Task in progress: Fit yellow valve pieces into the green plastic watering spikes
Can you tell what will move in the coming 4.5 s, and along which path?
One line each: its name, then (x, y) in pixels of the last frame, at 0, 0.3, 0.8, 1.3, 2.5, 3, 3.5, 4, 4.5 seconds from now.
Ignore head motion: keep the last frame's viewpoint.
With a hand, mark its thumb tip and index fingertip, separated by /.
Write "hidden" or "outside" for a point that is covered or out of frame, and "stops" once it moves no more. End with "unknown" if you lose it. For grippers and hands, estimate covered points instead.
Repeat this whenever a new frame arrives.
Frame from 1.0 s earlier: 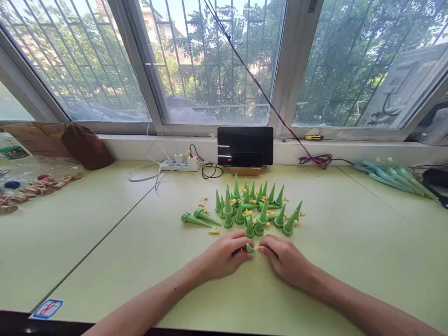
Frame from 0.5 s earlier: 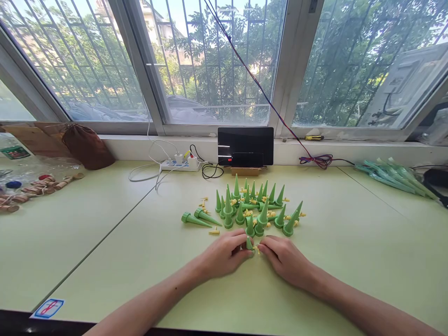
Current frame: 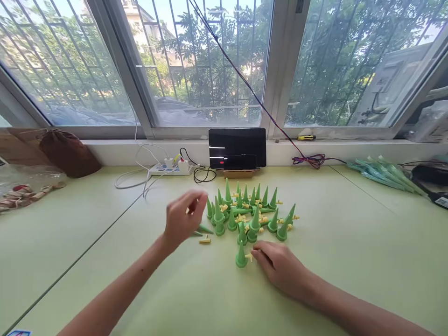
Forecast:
green plastic watering spike: (241, 257) (241, 257) (241, 257) (241, 257) (242, 245) (244, 248) (245, 250) (243, 245) (243, 246)
left hand: (205, 195)/(206, 201) (218, 168)/(227, 160) (216, 170)/(224, 160) (228, 241)/(231, 250) (246, 254)/(239, 260) (244, 257)/(241, 261) (247, 259)/(244, 263) (246, 253)/(242, 259) (245, 255)/(244, 259)
right hand: (255, 250)/(256, 261) (258, 259)/(264, 277) (254, 268)/(263, 288) (255, 247)/(258, 256) (258, 249)/(254, 253) (259, 251)/(258, 260) (258, 251)/(260, 265) (256, 250)/(253, 253) (257, 249)/(254, 256)

